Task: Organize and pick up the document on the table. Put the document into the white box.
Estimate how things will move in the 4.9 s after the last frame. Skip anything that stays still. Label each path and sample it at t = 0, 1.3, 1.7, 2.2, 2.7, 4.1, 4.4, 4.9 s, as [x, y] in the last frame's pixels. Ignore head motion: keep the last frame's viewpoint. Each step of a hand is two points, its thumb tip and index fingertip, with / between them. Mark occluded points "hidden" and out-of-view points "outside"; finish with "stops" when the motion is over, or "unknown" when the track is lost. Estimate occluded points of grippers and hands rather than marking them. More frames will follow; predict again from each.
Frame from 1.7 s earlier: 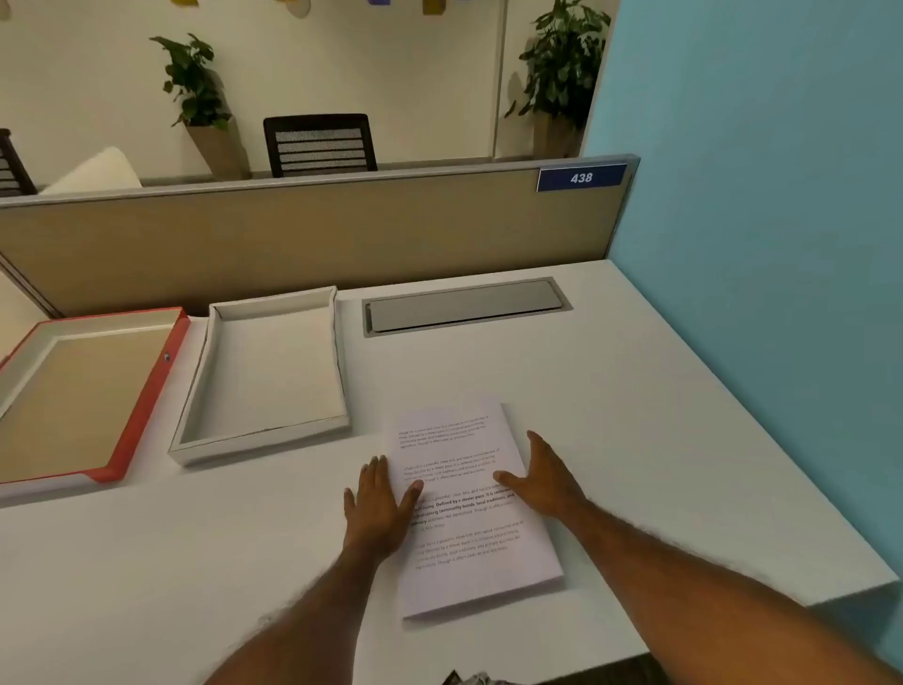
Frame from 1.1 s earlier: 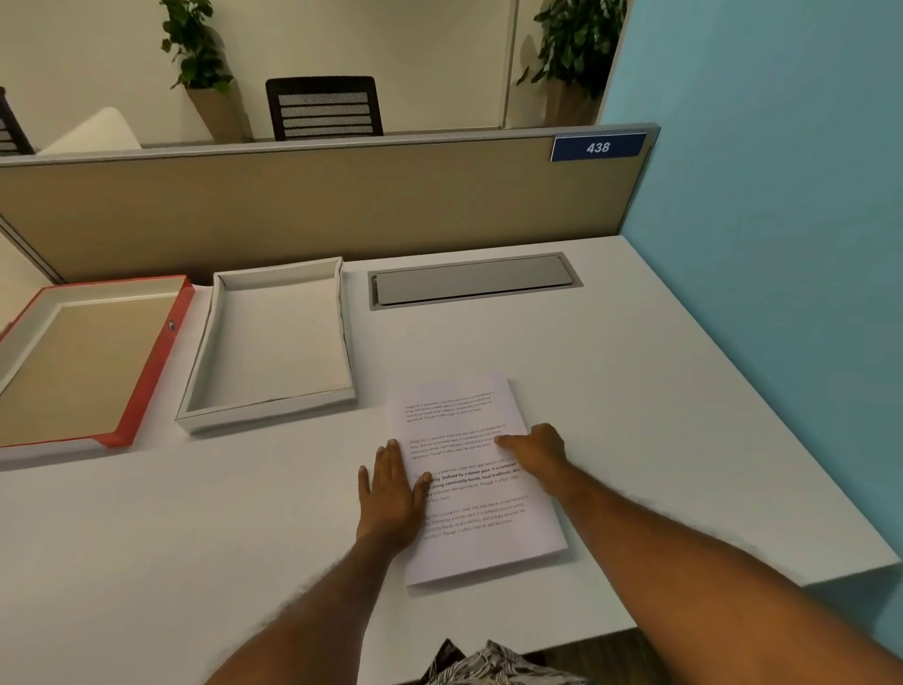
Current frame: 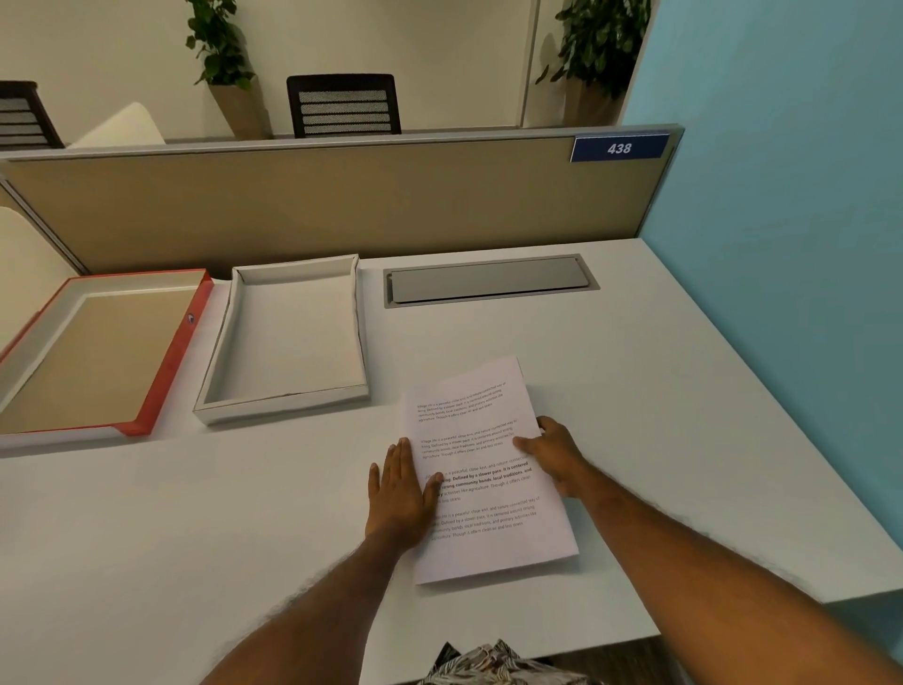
stack of printed paper: [484, 469] [477, 395] [478, 397] [474, 397] [479, 392] [367, 362] [327, 365] [273, 318]
left hand: [436, 471]/[401, 438] [429, 391]/[405, 376] [392, 306]/[404, 319] [368, 312]/[405, 318] [424, 413]/[408, 395] [302, 388]/[302, 386] [256, 383]/[258, 386] [206, 332]/[210, 340]
right hand: [515, 443]/[517, 431] [522, 379]/[536, 354] [536, 294]/[548, 310] [572, 307]/[557, 310] [527, 399]/[541, 383] [425, 356]/[426, 363] [378, 355]/[382, 363] [319, 309]/[330, 317]

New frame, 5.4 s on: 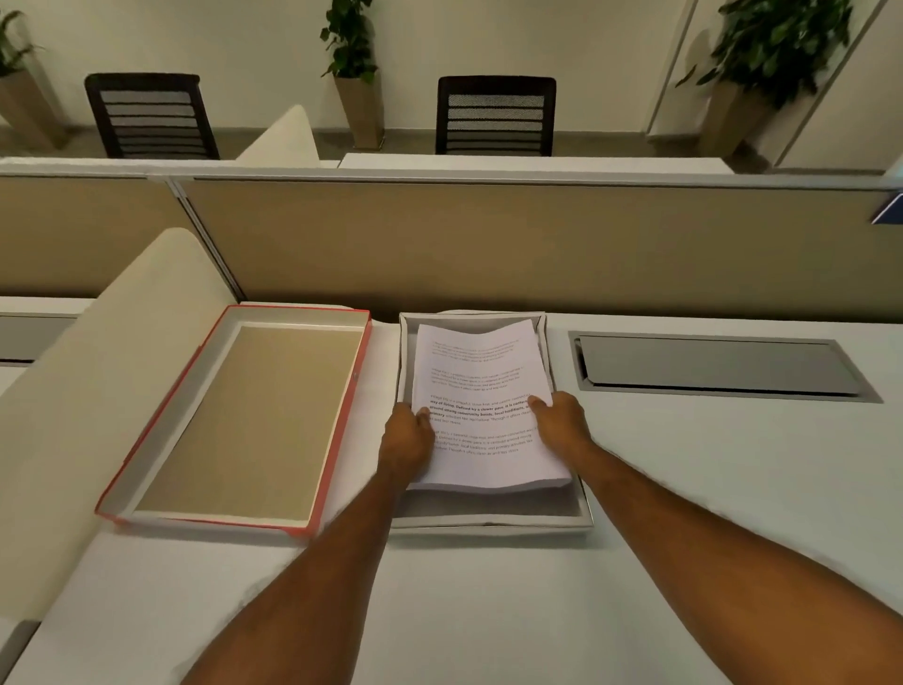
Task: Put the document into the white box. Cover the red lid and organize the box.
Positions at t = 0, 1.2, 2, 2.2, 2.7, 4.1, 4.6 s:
stack of printed paper: [483, 404] [465, 443] stops
red box lid: [251, 417] [251, 417] [257, 419] [256, 417] [259, 413] [402, 367] [438, 381]
left hand: [427, 409]/[418, 415] [417, 472]/[385, 438] [187, 532]/[81, 516] [182, 512]/[94, 510] [165, 481]/[98, 487] [385, 457]/[330, 402] [332, 477]/[342, 465]
right hand: [531, 397]/[536, 405] [424, 508]/[444, 438] [261, 533]/[342, 463] [258, 542]/[328, 468] [280, 520]/[326, 465] [399, 361]/[433, 347] [536, 391]/[542, 392]

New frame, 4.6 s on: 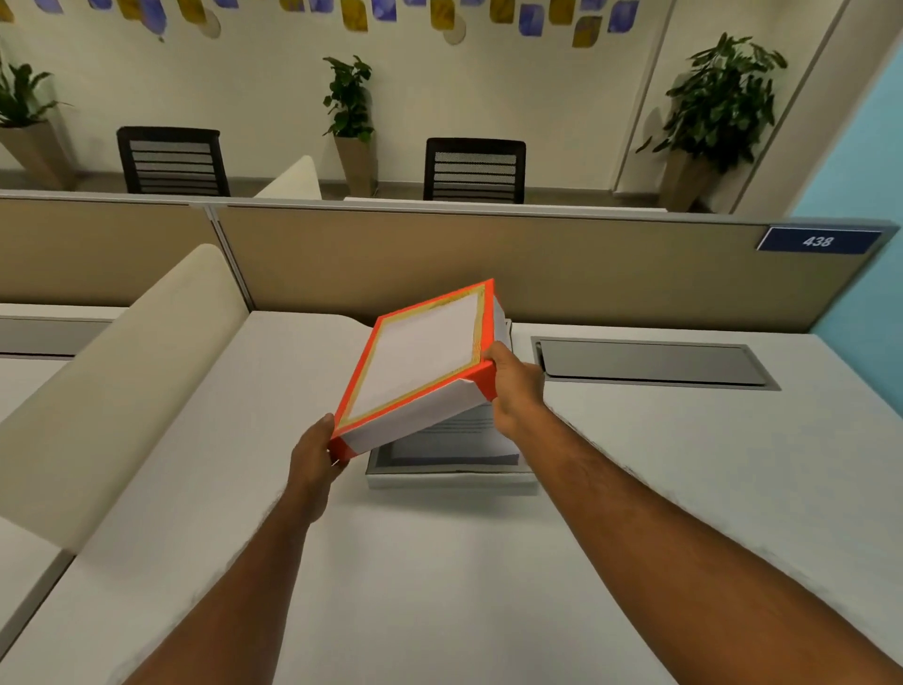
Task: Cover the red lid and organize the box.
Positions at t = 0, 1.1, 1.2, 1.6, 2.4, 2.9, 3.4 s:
red box lid: [419, 362] [452, 375] [454, 378] [455, 384] [454, 390] stops
left hand: [335, 419]/[342, 415] [380, 430]/[372, 417] [380, 437]/[371, 422] [383, 452]/[373, 436] [388, 467]/[373, 446] [416, 423]/[395, 400] [430, 396]/[411, 373]
right hand: [490, 349]/[496, 356] [522, 419]/[519, 412] [525, 424]/[522, 417] [527, 439]/[525, 427] [523, 462]/[528, 445] [494, 418]/[507, 392] [485, 370]/[502, 348]

